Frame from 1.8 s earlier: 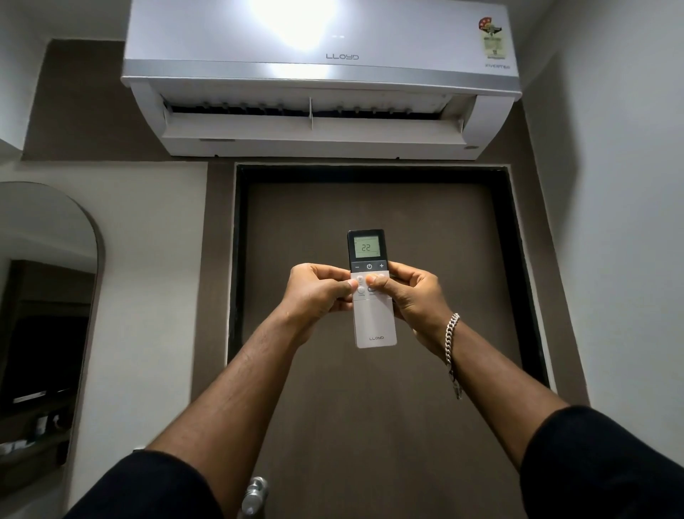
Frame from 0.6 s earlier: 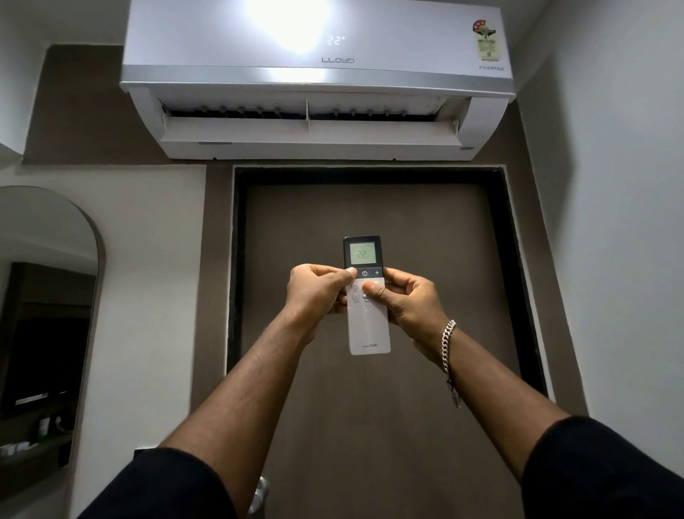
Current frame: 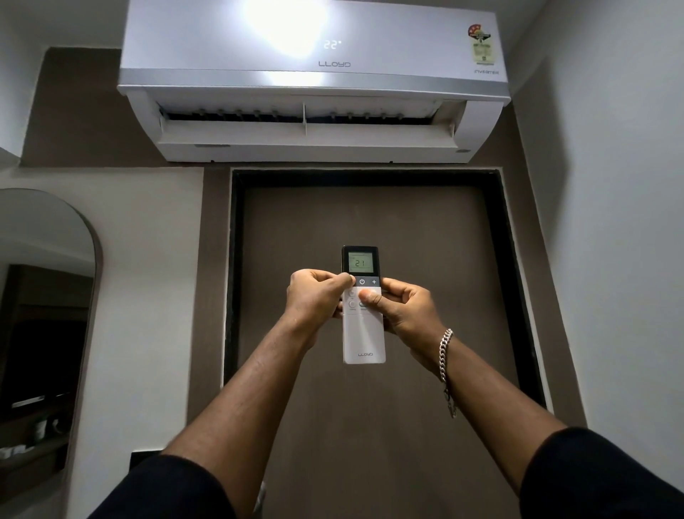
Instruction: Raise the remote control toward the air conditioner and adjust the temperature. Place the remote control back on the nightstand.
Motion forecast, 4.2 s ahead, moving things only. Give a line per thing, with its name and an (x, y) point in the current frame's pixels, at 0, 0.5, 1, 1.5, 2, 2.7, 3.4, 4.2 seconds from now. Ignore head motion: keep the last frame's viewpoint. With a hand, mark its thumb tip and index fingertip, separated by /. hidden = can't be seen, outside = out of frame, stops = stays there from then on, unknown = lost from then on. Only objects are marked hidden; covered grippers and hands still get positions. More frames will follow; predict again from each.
white air conditioner remote control: (363, 304) (364, 304) (367, 302) (374, 304) (385, 317) (496, 482) hidden hidden
left hand: (349, 279)/(347, 290) (348, 282)/(349, 290) (351, 278)/(350, 287) (360, 277)/(358, 288) (368, 294)/(366, 302) (483, 471)/(487, 474) unknown
right hand: (364, 295)/(367, 279) (365, 294)/(367, 278) (367, 292)/(371, 276) (376, 294)/(381, 278) (385, 309)/(386, 294) (510, 492)/(508, 479) unknown

